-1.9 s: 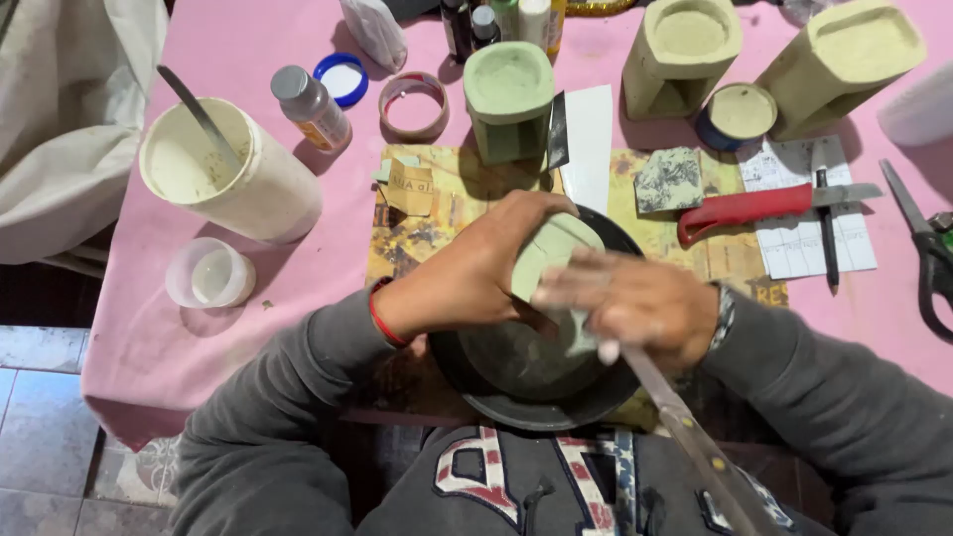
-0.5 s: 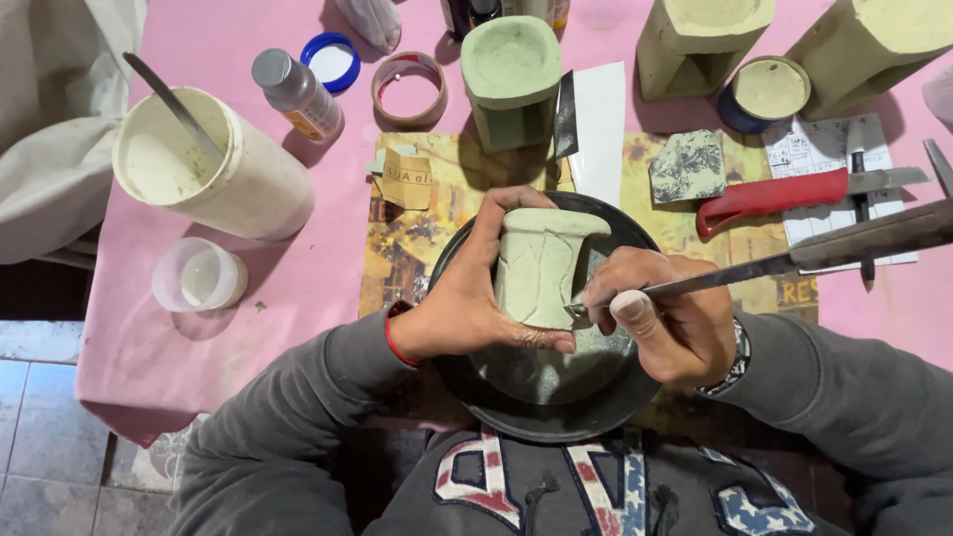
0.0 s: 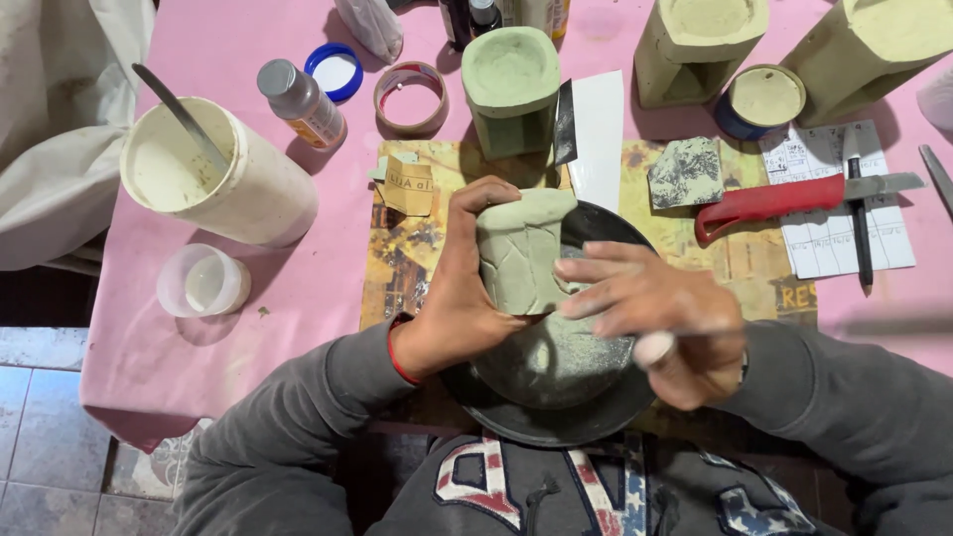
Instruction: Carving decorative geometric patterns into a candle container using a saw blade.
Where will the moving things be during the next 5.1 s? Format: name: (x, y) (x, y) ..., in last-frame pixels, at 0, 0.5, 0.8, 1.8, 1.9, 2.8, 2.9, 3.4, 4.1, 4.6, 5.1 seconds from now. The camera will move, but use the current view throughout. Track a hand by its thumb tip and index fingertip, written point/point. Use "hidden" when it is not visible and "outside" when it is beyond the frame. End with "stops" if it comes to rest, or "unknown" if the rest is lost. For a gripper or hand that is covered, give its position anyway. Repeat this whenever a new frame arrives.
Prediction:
pale green carved candle container: (523, 250) (533, 273) (537, 279) (536, 282) (536, 278) (534, 278) (533, 279) (527, 274) (526, 270) (546, 305) (544, 318)
long serrated knife with dark handle: (774, 328) (794, 283) (790, 300) (790, 301) (786, 282) (770, 279) (776, 316) (779, 280) (760, 379) (800, 287) (798, 319)
left hand: (558, 300)/(505, 198) (570, 327)/(511, 213) (573, 331)/(517, 225) (574, 328)/(519, 221) (573, 325)/(518, 224) (567, 325)/(520, 218) (564, 325)/(520, 218) (558, 323)/(511, 211) (545, 308)/(524, 211) (572, 374)/(567, 242) (563, 395)/(563, 262)
right hand: (636, 352)/(606, 333) (645, 327)/(616, 316) (633, 332)/(611, 327) (625, 339)/(608, 328) (627, 328)/(608, 316) (608, 316)/(601, 315) (606, 317)/(597, 310) (615, 306)/(607, 309) (633, 322)/(606, 318) (629, 304)/(616, 292) (664, 312)/(614, 305)

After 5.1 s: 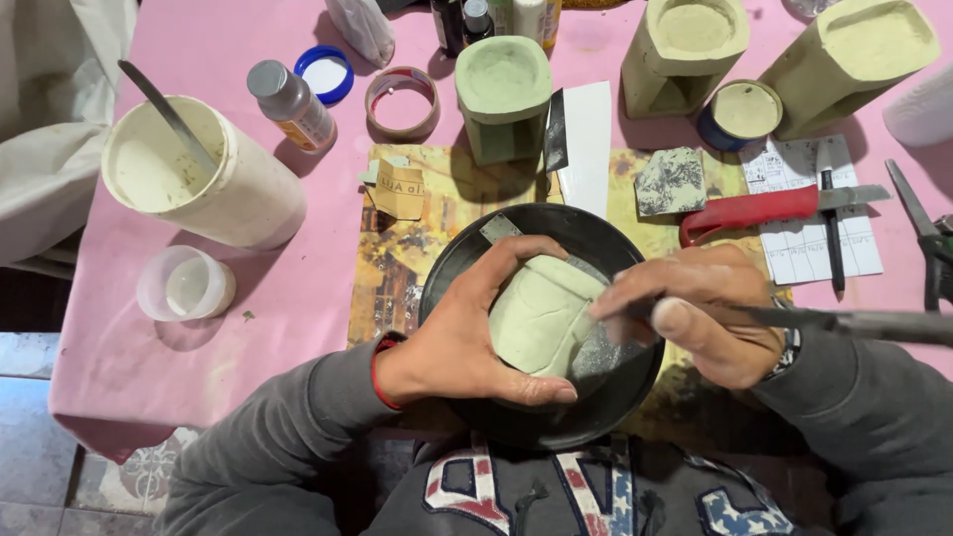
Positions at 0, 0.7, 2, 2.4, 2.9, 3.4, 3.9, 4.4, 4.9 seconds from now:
pale green carved candle container: (543, 316) (549, 337) stops
long serrated knife with dark handle: (804, 320) (792, 356) (779, 386) (785, 389) (783, 386) (784, 382) (784, 386) (784, 380) (785, 364)
left hand: (564, 395)/(563, 257) (571, 406)/(568, 281) (571, 410)/(568, 290) (570, 412)/(569, 291) (572, 414)/(567, 290) (572, 415)/(567, 292) (573, 413)/(565, 291) stops
right hand: (667, 311)/(615, 302) (611, 334)/(622, 328) (602, 338)/(618, 327) (602, 339)/(620, 330) (602, 345)/(622, 336) (604, 339)/(618, 331) (600, 343)/(616, 331) (599, 348)/(628, 342) (598, 330)/(616, 326)

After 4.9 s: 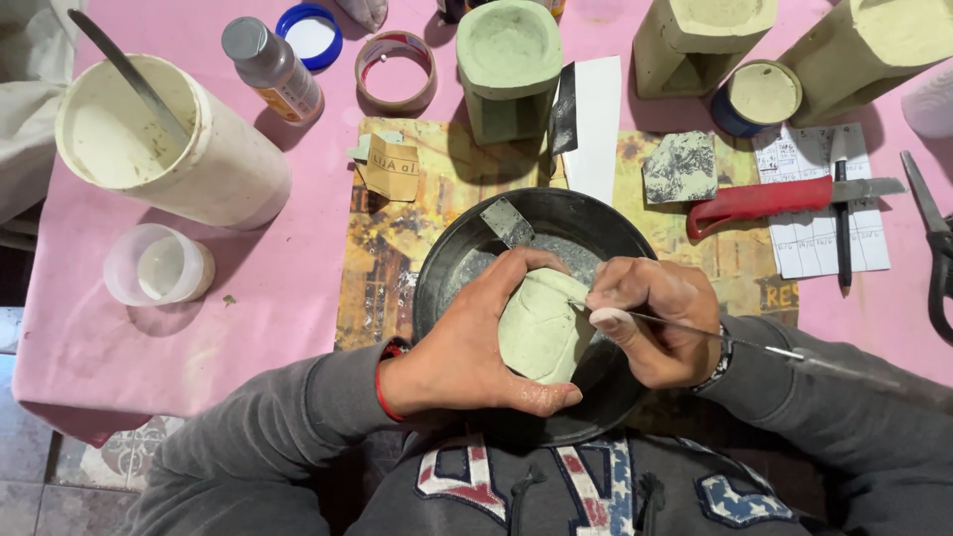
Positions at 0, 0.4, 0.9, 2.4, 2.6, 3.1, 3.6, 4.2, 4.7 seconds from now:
long serrated knife with dark handle: (786, 353) (784, 348) (790, 353) (787, 338) (788, 342) (787, 321) (772, 289) stops
right hand: (595, 316)/(615, 312) (599, 310)/(618, 309) (597, 340)/(623, 331) (596, 336)/(624, 329) (596, 342)/(618, 333) (598, 346)/(621, 334) (596, 301)/(610, 306) (588, 320)/(603, 322) (594, 316)/(605, 321)

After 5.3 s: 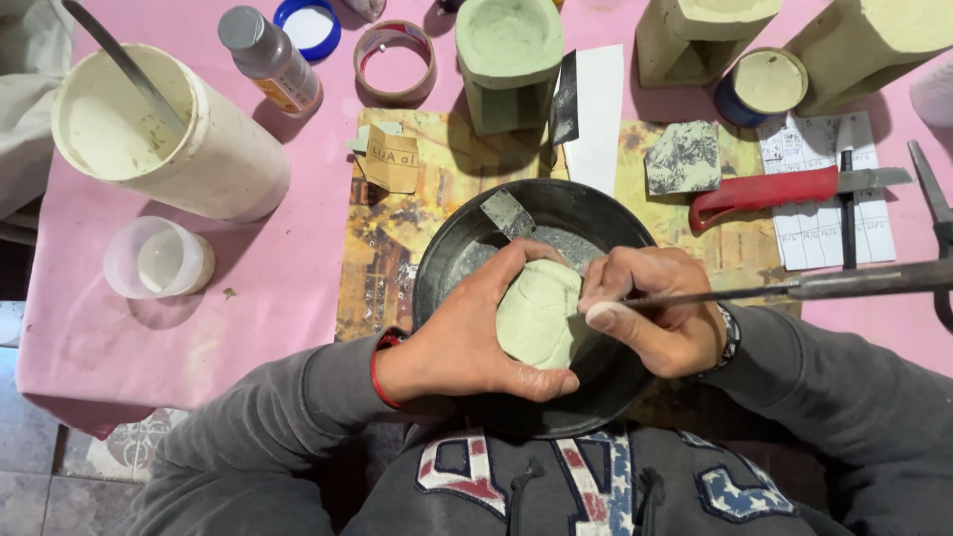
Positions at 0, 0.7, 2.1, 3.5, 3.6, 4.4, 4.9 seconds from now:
pale green carved candle container: (541, 314) (541, 309) (544, 285) (546, 311) stops
long serrated knife with dark handle: (782, 290) (777, 287) (812, 327) (784, 347) (783, 339) (740, 410) (757, 399)
left hand: (564, 384)/(560, 265) (568, 376)/(558, 263) (552, 357)/(552, 217) (565, 382)/(552, 253) stops
right hand: (593, 312)/(608, 314) (586, 296)/(598, 299) (670, 283)/(670, 276) (593, 305)/(610, 297) (594, 296)/(609, 291) (582, 322)/(592, 311) (589, 318)/(599, 308)

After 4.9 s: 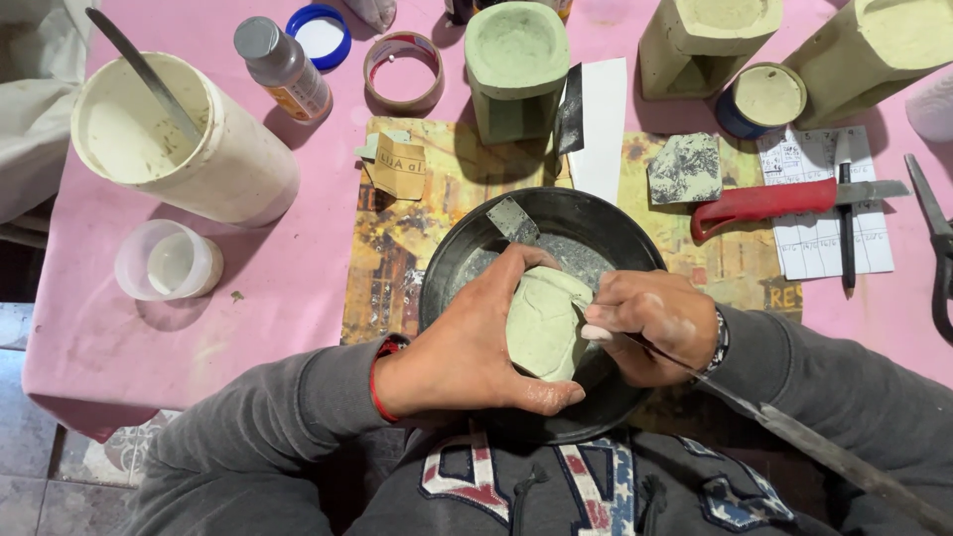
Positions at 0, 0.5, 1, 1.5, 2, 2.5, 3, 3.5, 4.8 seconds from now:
pale green carved candle container: (548, 323) (547, 319) (539, 298) (539, 295) (545, 310) (545, 311) (543, 307) (541, 282) (555, 287)
long serrated knife with dark handle: (756, 409) (773, 399) (725, 417) (741, 426) (785, 352) (775, 392) (774, 392) (814, 389) (824, 292)
left hand: (572, 396)/(551, 264) (568, 391)/(549, 262) (554, 363)/(552, 235) (551, 357)/(550, 229) (560, 381)/(557, 245) (560, 382)/(557, 248) (560, 376)/(548, 243) (551, 333)/(549, 226) (535, 344)/(579, 236)
right hand: (590, 328)/(600, 317) (603, 317)/(612, 302) (615, 348)/(615, 321) (623, 341)/(628, 322) (605, 302)/(620, 299) (597, 336)/(617, 331) (588, 351)/(602, 340) (641, 322)/(648, 308) (633, 284)/(629, 291)

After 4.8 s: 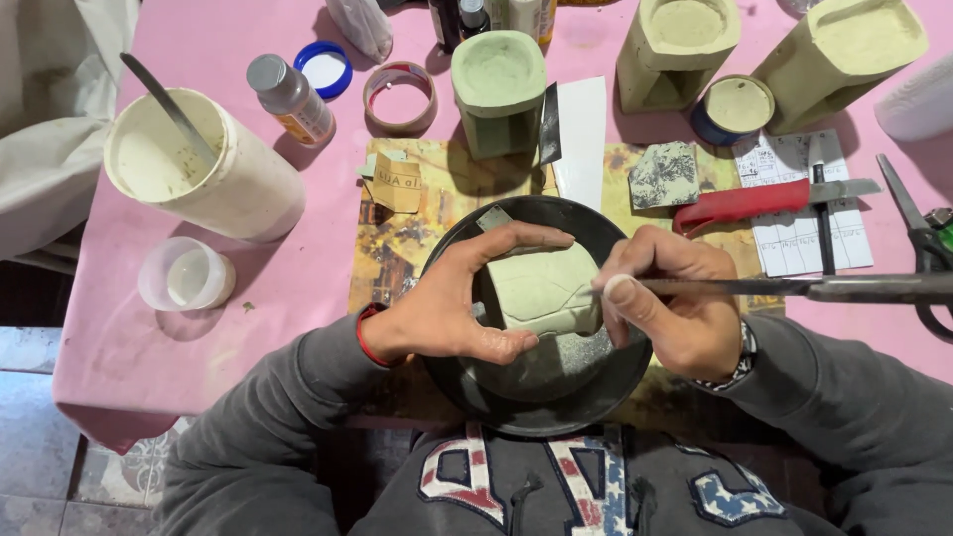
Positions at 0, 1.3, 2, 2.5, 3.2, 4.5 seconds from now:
pale green carved candle container: (545, 290) (555, 284) (557, 272) (535, 314) stops
long serrated knife with dark handle: (797, 287) (778, 297) (779, 318) (760, 386) (749, 373) (749, 381)
left hand: (527, 345)/(566, 242) (548, 295)/(554, 241) (518, 236)/(548, 199) (536, 263)/(556, 253) (543, 262)/(547, 257) (548, 271)/(543, 259)
right hand: (618, 286)/(616, 293) (641, 223)/(646, 221) (638, 224)/(636, 215) (593, 337)/(607, 323) (586, 332)/(596, 330) (583, 348)/(592, 341)

